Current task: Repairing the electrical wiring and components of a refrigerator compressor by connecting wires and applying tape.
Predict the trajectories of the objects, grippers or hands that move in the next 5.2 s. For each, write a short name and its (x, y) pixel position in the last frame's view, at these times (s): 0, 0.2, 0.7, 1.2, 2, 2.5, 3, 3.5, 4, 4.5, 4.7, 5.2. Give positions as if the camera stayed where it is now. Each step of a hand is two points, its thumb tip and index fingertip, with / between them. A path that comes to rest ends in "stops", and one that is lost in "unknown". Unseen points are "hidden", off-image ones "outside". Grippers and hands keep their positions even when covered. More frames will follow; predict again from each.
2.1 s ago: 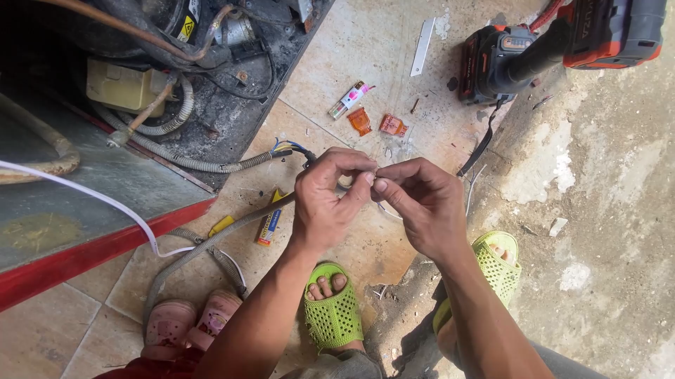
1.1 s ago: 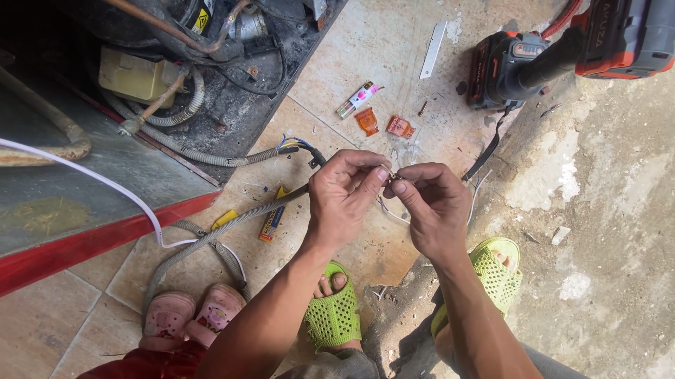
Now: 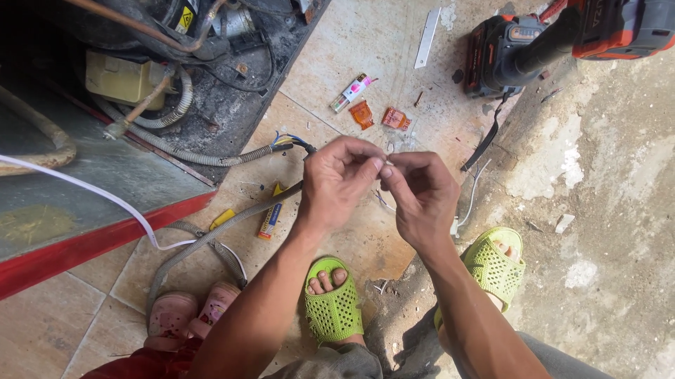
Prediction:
brass plug prong: (385, 160) (373, 121) (309, 141) (340, 152) (362, 155) (367, 158) (373, 160) (374, 161) (372, 160) (373, 160) (373, 163) (371, 167)
left hand: (380, 157)/(383, 149) (368, 113)/(369, 106) (314, 148)/(308, 132) (344, 158)/(339, 145) (361, 156)/(359, 144) (364, 159)/(364, 150) (368, 159)/(368, 152) (369, 162)/(371, 155) (364, 159)/(367, 152) (368, 160)/(372, 155) (366, 163)/(371, 156) (364, 168)/(369, 161)
right hand: (382, 163)/(394, 155) (389, 122)/(393, 114) (371, 155)/(371, 144) (386, 141)/(388, 146) (377, 161)/(374, 155) (376, 164)/(378, 156) (381, 165)/(388, 159) (380, 167)/(387, 161) (381, 165)/(381, 160) (378, 167)/(382, 164) (381, 167)/(389, 157) (375, 169)/(379, 164)

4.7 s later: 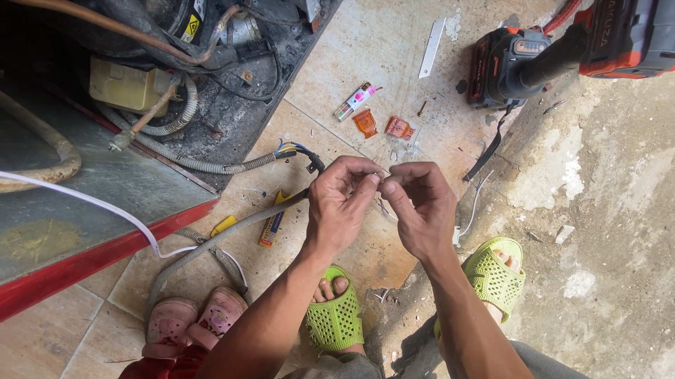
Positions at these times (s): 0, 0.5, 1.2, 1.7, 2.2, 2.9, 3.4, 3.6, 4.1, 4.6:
orange translucent plug shell half: (399, 128) (399, 128) (399, 128) (399, 128) (399, 128) (399, 128) (409, 126) (404, 117) (401, 171) (413, 186)
brass plug prong: (380, 177) (377, 180) (372, 179) (373, 178) (372, 179) (424, 102) (438, 131) (451, 141) (431, 152) (406, 165)
left hand: (372, 177)/(377, 170) (370, 181)/(375, 175) (366, 181)/(372, 175) (368, 177)/(374, 171) (367, 180)/(373, 173) (371, 111)/(383, 102) (394, 136)/(403, 116) (394, 136)/(398, 104) (403, 188)/(413, 148) (413, 191)/(423, 155)
right hand: (387, 181)/(395, 171) (381, 182)/(384, 177) (375, 184)/(375, 180) (376, 184)/(377, 181) (377, 180)/(375, 188) (424, 108)/(430, 107) (434, 135)/(442, 137) (456, 144)/(465, 143) (406, 172)/(419, 167) (421, 170)/(425, 161)

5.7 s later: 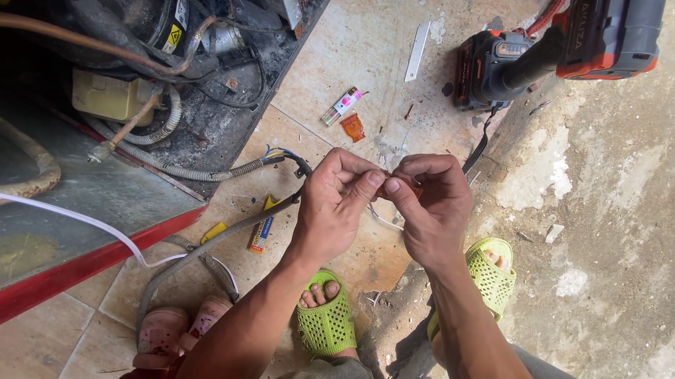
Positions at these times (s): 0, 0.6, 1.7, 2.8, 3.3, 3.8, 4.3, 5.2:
orange translucent plug shell half: (407, 186) (405, 188) (365, 157) (371, 155) (366, 160) (374, 163) (365, 169) (357, 170)
brass plug prong: (408, 111) (408, 111) (410, 109) (373, 175) (370, 177) (373, 181) (361, 184) hidden
left hand: (380, 172)/(379, 172) (384, 183)/(381, 175) (352, 154)/(340, 154) (368, 174)/(362, 153) (365, 176)/(363, 153) (368, 178)/(371, 161) (354, 179)/(353, 172) (352, 176)/(350, 170)
right hand: (392, 178)/(410, 168) (391, 180)/(415, 169) (406, 117)/(416, 118) (372, 173)/(382, 168) (372, 177)/(378, 167) (377, 177)/(383, 173) (364, 185)/(367, 187) (392, 147)/(385, 161)

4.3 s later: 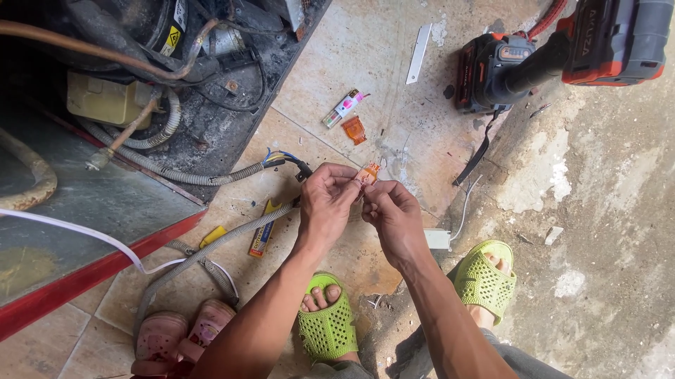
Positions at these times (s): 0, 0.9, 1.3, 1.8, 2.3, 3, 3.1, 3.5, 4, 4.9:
orange translucent plug shell half: (368, 175) (362, 176) (352, 176) (358, 178) (365, 200) (370, 200) (370, 201) (371, 192) (374, 190) (390, 171)
orange translucent plug shell half: (354, 131) (354, 131) (354, 131) (358, 125) (374, 199) (375, 198) (376, 200) (379, 191) (383, 188) (401, 169)
brass plug prong: hidden hidden hidden hidden hidden hidden hidden (355, 200) (357, 198) (372, 173)
left hand: (356, 183)/(355, 176) (353, 180)/(352, 173) (341, 182)/(340, 175) (348, 185)/(345, 177) (359, 193)/(360, 183) (369, 205)/(364, 183) (370, 206)/(365, 184) (355, 190)/(360, 175) (353, 184)/(359, 171) (376, 178)/(371, 178)
right hand: (366, 189)/(369, 191) (395, 151)/(387, 165) (367, 125)/(367, 126) (360, 139)/(368, 118) (392, 207)/(367, 187) (389, 205)/(371, 188) (388, 208)/(368, 191) (378, 207)/(375, 178) (375, 206)/(373, 173) (385, 188)/(395, 151)

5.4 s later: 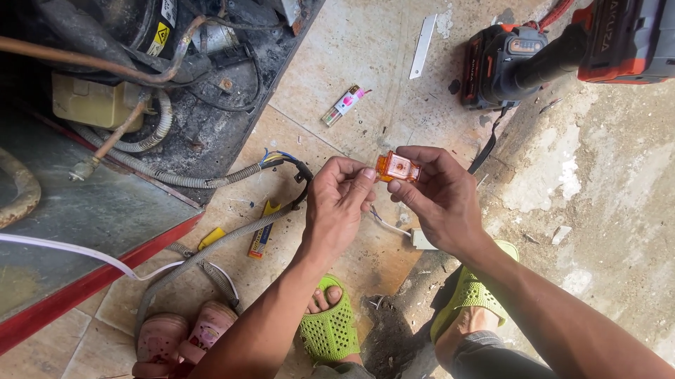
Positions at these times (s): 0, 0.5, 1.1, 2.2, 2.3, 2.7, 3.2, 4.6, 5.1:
orange translucent plug shell half: (391, 169) (390, 171) (385, 179) (391, 148) (397, 146) (405, 167) (399, 194) (398, 207) (394, 204)
orange translucent plug shell half: (401, 167) (400, 168) (395, 176) (392, 187) (396, 188) (413, 192) (445, 199) (425, 193) (423, 195)
brass plug prong: hidden hidden hidden hidden hidden (441, 132) (391, 181) hidden hidden
left hand: (374, 171)/(372, 176) (369, 175)/(368, 177) (366, 180)/(363, 180) (380, 154)/(377, 162) (387, 152)/(383, 158) (386, 167)/(379, 161) (383, 194)/(379, 160) (380, 207)/(377, 169) (376, 202)/(373, 196)
right hand: (389, 187)/(399, 152) (387, 190)/(399, 152) (383, 196)/(394, 158) (365, 168)/(379, 170) (371, 165)/(379, 169) (441, 137)/(448, 134) (405, 184)/(403, 181) (386, 194)/(385, 189) (388, 195)/(390, 189)

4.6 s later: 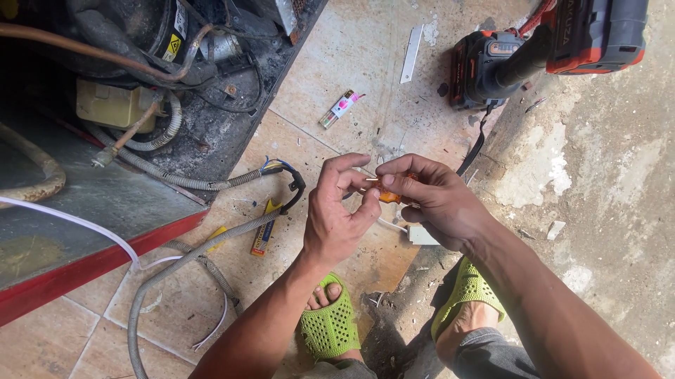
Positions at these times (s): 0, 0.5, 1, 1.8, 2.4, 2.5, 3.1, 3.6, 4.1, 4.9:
orange translucent plug shell half: (387, 194) (384, 191) (378, 186) (382, 193) (381, 196) (379, 197) (371, 191) (368, 199) (365, 198) (381, 209)
brass plug prong: (370, 180) (369, 178) hidden hidden hidden hidden (361, 169) (360, 174) (359, 180) (354, 192)
brass plug prong: hidden hidden (375, 165) (375, 174) (375, 180) (377, 185) (377, 171) (385, 172) (375, 181) (373, 193)
left hand: (371, 195)/(366, 159) (368, 191)/(364, 185) (366, 184)/(368, 168) (367, 190)/(371, 185) (369, 193)/(378, 170) (374, 194)/(387, 176) (360, 178)/(357, 166) (363, 178)/(377, 175) (360, 186)/(361, 151) (369, 199)/(373, 186)
right hand: (375, 181)/(375, 177) (377, 182)/(380, 177) (374, 175)/(382, 175) (372, 177)/(374, 174) (379, 189)/(379, 184) (381, 192)/(380, 186) (374, 179)/(375, 172) (382, 181)/(382, 174) (375, 192)/(372, 177) (376, 196)/(385, 183)

